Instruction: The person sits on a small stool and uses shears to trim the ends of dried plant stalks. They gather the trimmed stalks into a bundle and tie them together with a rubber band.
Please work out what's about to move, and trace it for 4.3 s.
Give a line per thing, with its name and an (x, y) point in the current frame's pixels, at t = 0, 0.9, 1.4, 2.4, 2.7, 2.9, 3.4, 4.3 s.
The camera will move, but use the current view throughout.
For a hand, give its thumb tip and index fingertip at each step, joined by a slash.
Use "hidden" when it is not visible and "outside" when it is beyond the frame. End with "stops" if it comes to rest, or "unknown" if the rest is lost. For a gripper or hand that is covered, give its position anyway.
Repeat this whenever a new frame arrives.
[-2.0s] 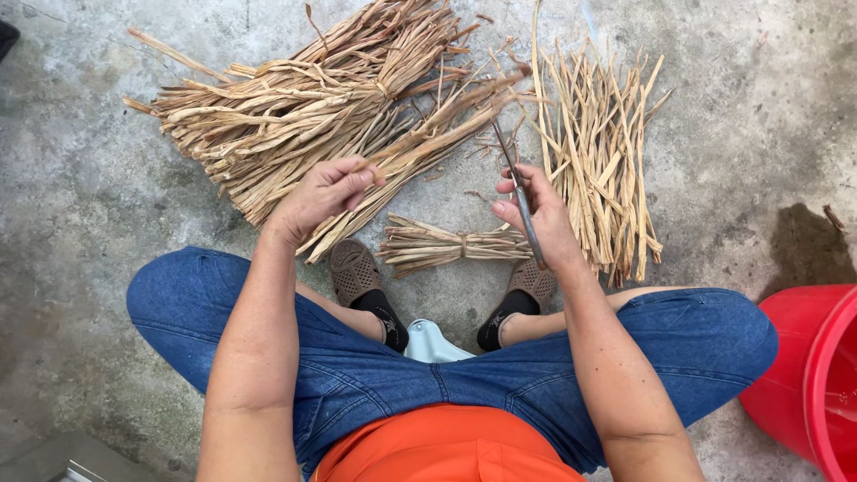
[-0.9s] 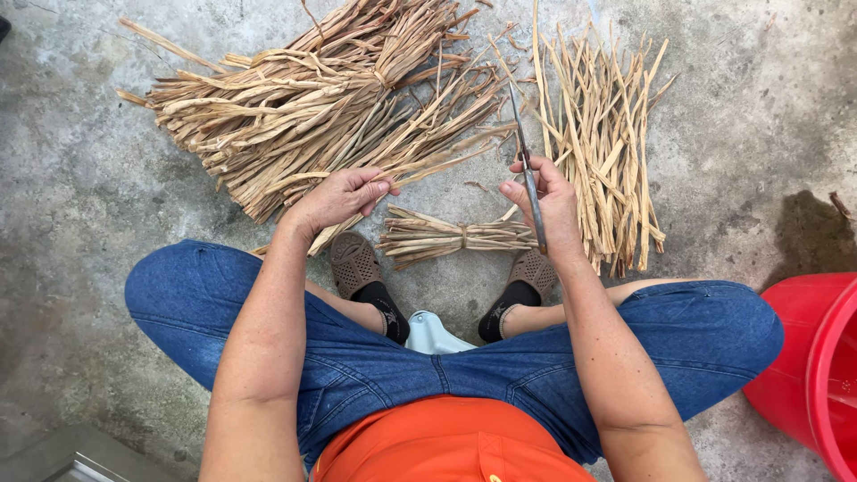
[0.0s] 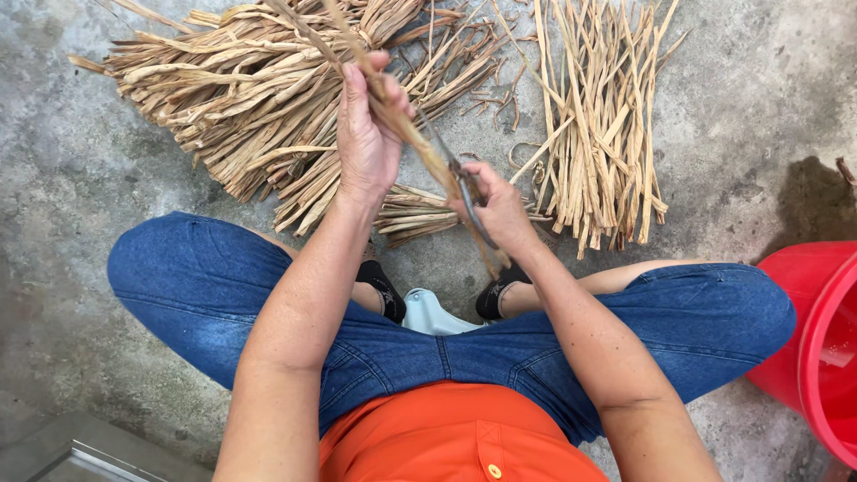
metal shears: (458, 174) (592, 120) (574, 119) (587, 104) (573, 122) (559, 127) (508, 148) (493, 160)
small bunch of dried stalks: hidden hidden (402, 137) (413, 112) (421, 123) (387, 96) (324, 73) (360, 83)
left hand: (348, 68)/(387, 58) (366, 165)/(368, 164) (353, 174)/(348, 169) (387, 142)/(386, 149) (397, 158)/(398, 154) (381, 122)/(387, 102) (373, 99)/(356, 63) (404, 119)/(397, 95)
right hand: (451, 209)/(455, 179) (567, 139)/(587, 117) (550, 147)/(568, 123) (559, 132)/(579, 105) (547, 148)/(564, 120) (533, 151)/(546, 126) (483, 177)/(489, 149) (467, 177)/(476, 162)

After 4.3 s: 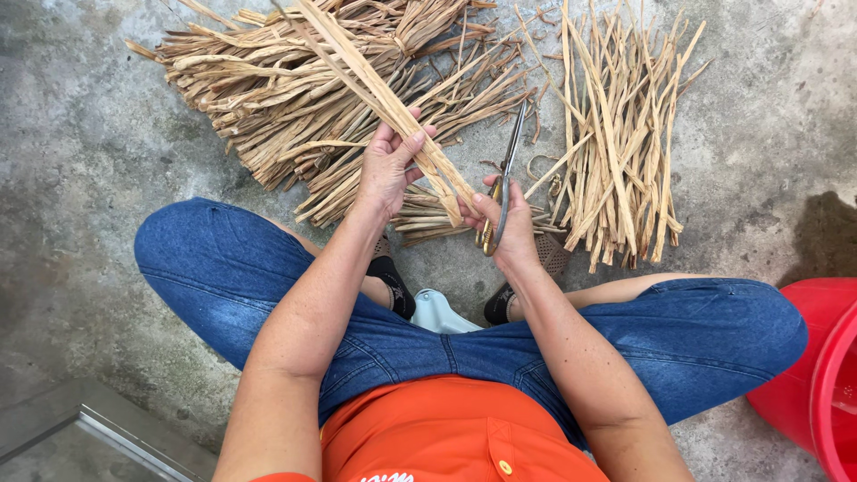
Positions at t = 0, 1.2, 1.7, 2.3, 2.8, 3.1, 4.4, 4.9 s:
metal shears: (505, 179) (467, 197) (507, 167) (498, 168) (545, 166) (562, 158) (694, 109) (598, 124)
small bunch of dried stalks: (382, 99) (340, 97) (433, 134) (465, 143) (453, 140) (455, 148) (465, 161) (417, 138)
left hand: (421, 135)/(416, 113) (349, 95)/(363, 78) (437, 145)/(445, 131) (459, 168)/(458, 145) (446, 156)/(458, 147) (448, 159)/(462, 159) (428, 183)/(430, 177) (395, 167)/(393, 168)
right hand: (479, 194)/(488, 181) (452, 218)/(461, 201) (493, 207)/(517, 156) (484, 203)/(505, 167) (516, 193)/(539, 168) (530, 182)/(560, 154) (652, 123)/(674, 111) (569, 147)/(584, 127)

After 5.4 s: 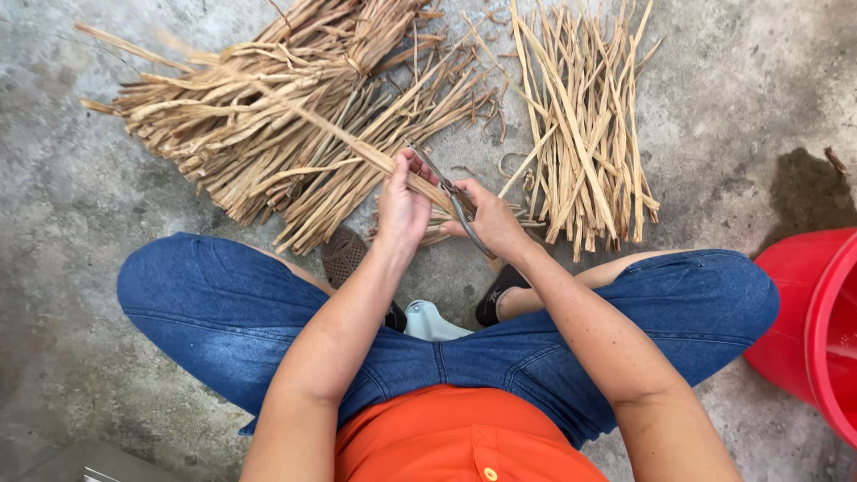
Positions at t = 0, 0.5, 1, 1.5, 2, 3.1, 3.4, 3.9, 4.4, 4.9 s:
metal shears: (449, 190) (585, 151) (548, 140) (515, 143) (521, 132) (475, 188) (475, 186) (477, 182) (439, 198) (421, 274)
small bunch of dried stalks: (359, 145) (568, 132) hidden hidden hidden hidden hidden hidden hidden hidden
small bunch of dried stalks: hidden hidden hidden (405, 162) (403, 167) (367, 125) (378, 126) (345, 131) (365, 114) (286, 134)
left hand: (397, 155)/(410, 151) (417, 160)/(418, 153) (359, 210)/(347, 201) (348, 211)/(344, 204) (383, 181)/(383, 193) (405, 162)/(407, 142) (412, 168)/(419, 152) (382, 153)/(389, 144) (412, 165)/(418, 164) (253, 87)/(271, 75)
right hand: (441, 228)/(451, 188) (579, 167)/(585, 153) (529, 172)/(544, 146) (505, 175)/(520, 147) (506, 164)/(522, 135) (464, 193)/(453, 190) (464, 191)/(452, 186) (451, 200)/(462, 183) (422, 224)/(434, 200) (412, 290)/(414, 271)

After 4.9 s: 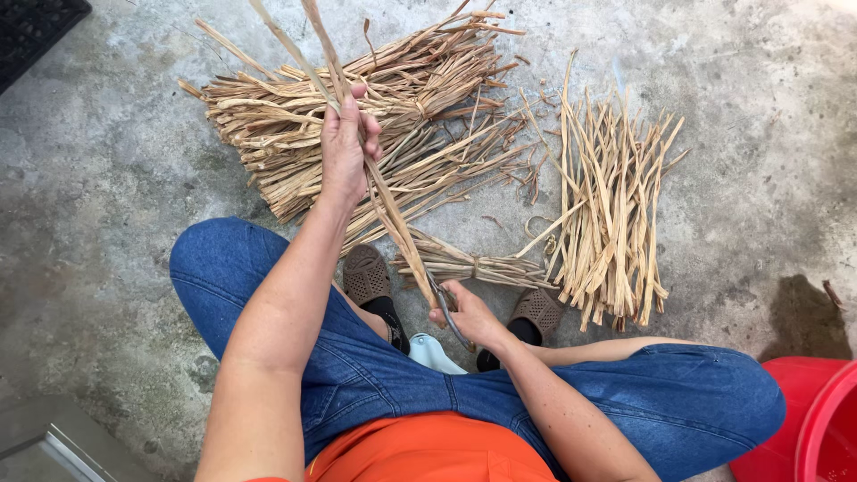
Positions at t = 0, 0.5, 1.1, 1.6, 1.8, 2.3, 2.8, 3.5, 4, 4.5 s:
metal shears: (442, 301) (538, 218) (580, 208) (584, 214) (547, 229) (535, 225) (568, 214) (563, 215) (487, 234) (600, 221)
small bunch of dried stalks: (359, 145) (402, 148) (443, 197) (433, 182) (436, 189) (443, 215) (429, 224) (427, 205) (436, 179) (584, 202)
left hand: (347, 99)/(363, 92) (409, 153)/(421, 151) (452, 209)/(460, 198) (441, 192)/(449, 176) (447, 200)/(452, 185) (460, 220)/(464, 220) (452, 229)/(451, 228) (446, 206)/(439, 213) (420, 144)/(441, 166) (432, 144)/(427, 132)
right hand: (430, 314)/(435, 297) (516, 249)/(536, 212) (551, 235)/(570, 204) (551, 238)/(566, 212) (523, 250)/(533, 225) (515, 248)/(524, 231) (539, 233)/(563, 205) (534, 231)/(549, 212) (469, 269)/(482, 225) (587, 233)/(594, 217)

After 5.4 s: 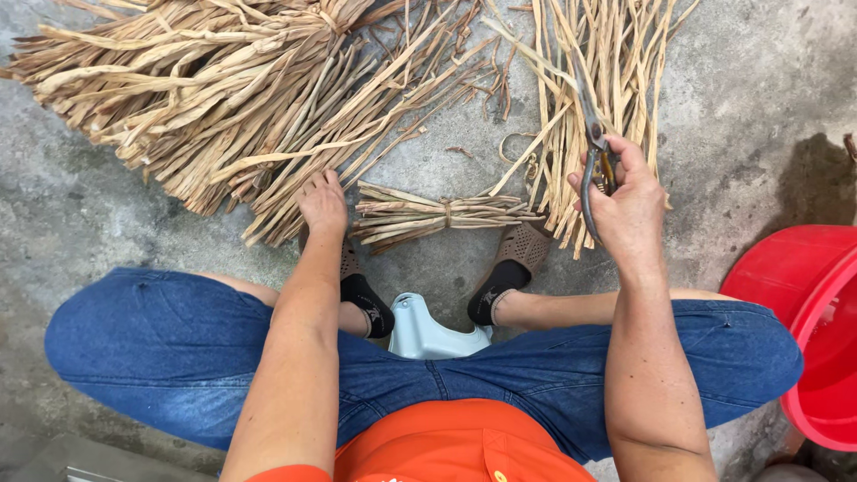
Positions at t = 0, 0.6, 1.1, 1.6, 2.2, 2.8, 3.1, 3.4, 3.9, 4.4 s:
metal shears: (595, 138) (577, 139) (571, 132) (577, 138) (554, 157) (496, 191) (475, 211) (427, 228) (419, 267) (495, 205)
small bunch of dried stalks: hidden (376, 137) (375, 124) (387, 167) (279, 145) (282, 148) (273, 116) (293, 94) (221, 151) (301, 140)
left hand: (330, 188)/(325, 177) (321, 180)/(318, 170) (351, 179)/(350, 169) (380, 202)/(393, 193) (322, 155)/(313, 106) (386, 183)/(380, 150) (401, 189)/(399, 161) (396, 188)/(402, 166) (180, 111)/(204, 78) (315, 158)/(341, 136)
right hand: (574, 178)/(601, 140) (559, 181)/(582, 143) (555, 179)/(576, 139) (559, 181)/(583, 136) (527, 193)/(536, 159) (468, 212)/(477, 189) (446, 230)/(462, 195) (416, 256)/(429, 220) (410, 288)/(411, 257) (464, 236)/(478, 191)

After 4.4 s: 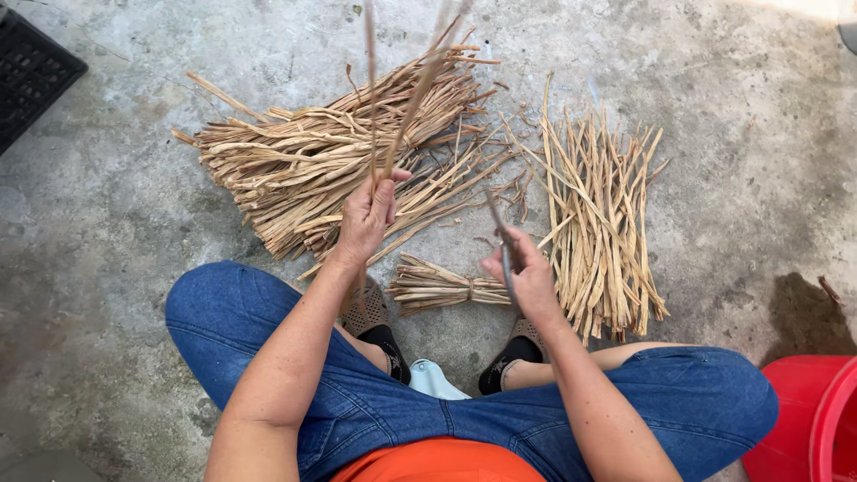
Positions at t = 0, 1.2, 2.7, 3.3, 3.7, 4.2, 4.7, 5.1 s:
metal shears: (506, 244) (545, 231) (558, 225) (538, 230) (549, 230) (481, 255) (449, 258) (575, 228)
small bunch of dried stalks: (383, 171) (418, 211) (411, 225) (404, 252) (405, 241) (377, 197) (404, 205) (566, 201)
left hand: (390, 181)/(407, 176) (415, 219)/(428, 221) (418, 236)/(419, 232) (432, 255)/(426, 252) (428, 247)/(421, 239) (386, 187)/(405, 200) (412, 189)/(428, 206) (402, 192)/(408, 192)
right hand: (481, 264)/(494, 234) (518, 249)/(532, 224) (533, 237)/(545, 221) (517, 253)/(531, 233) (525, 243)/(537, 225) (451, 270)/(467, 238) (439, 286)/(451, 257) (564, 246)/(581, 233)

